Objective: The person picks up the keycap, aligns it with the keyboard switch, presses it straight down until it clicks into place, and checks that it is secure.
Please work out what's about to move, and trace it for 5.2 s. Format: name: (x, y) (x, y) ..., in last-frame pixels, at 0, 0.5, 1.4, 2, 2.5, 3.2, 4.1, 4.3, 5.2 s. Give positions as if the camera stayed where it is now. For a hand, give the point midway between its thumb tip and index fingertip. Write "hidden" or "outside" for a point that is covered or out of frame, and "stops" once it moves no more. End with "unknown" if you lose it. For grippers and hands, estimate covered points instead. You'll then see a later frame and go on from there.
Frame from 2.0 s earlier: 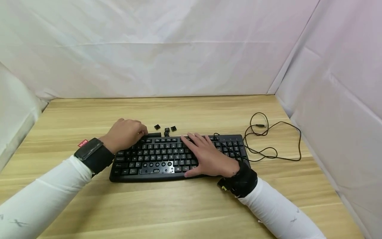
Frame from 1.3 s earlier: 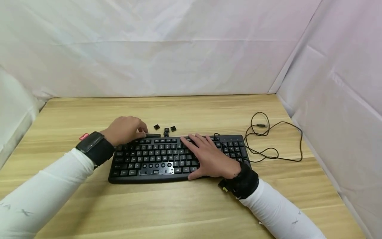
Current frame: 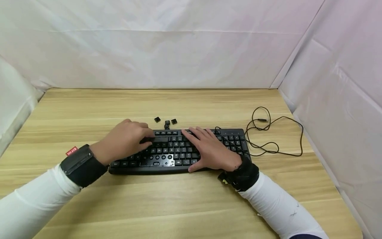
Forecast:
long black spacebar keycap: (157, 139) (162, 156) (162, 162) (162, 162) (162, 162) (162, 162) (162, 162) (162, 162) (156, 163)
left hand: (151, 142) (157, 160) (157, 166) (155, 165) (156, 165) (156, 165) (156, 165) (156, 165) (156, 118)

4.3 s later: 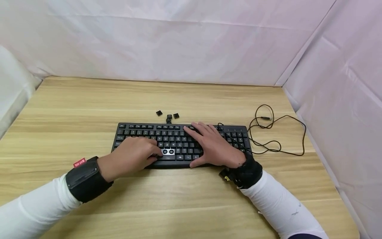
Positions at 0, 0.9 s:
left hand: (157, 160) (158, 113)

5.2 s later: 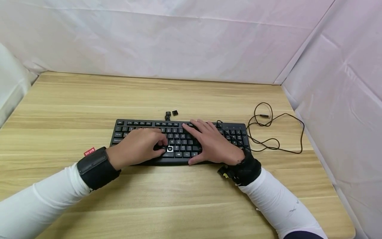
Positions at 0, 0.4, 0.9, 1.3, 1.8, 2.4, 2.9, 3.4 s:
left hand: (164, 150) (165, 150) (165, 150) (164, 149) (163, 149) (163, 150) (162, 127) (166, 110)

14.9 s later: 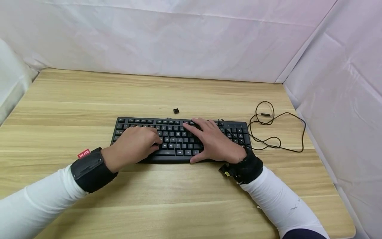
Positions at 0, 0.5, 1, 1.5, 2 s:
left hand: (158, 149) (157, 149) (157, 149) (163, 125) (168, 116)

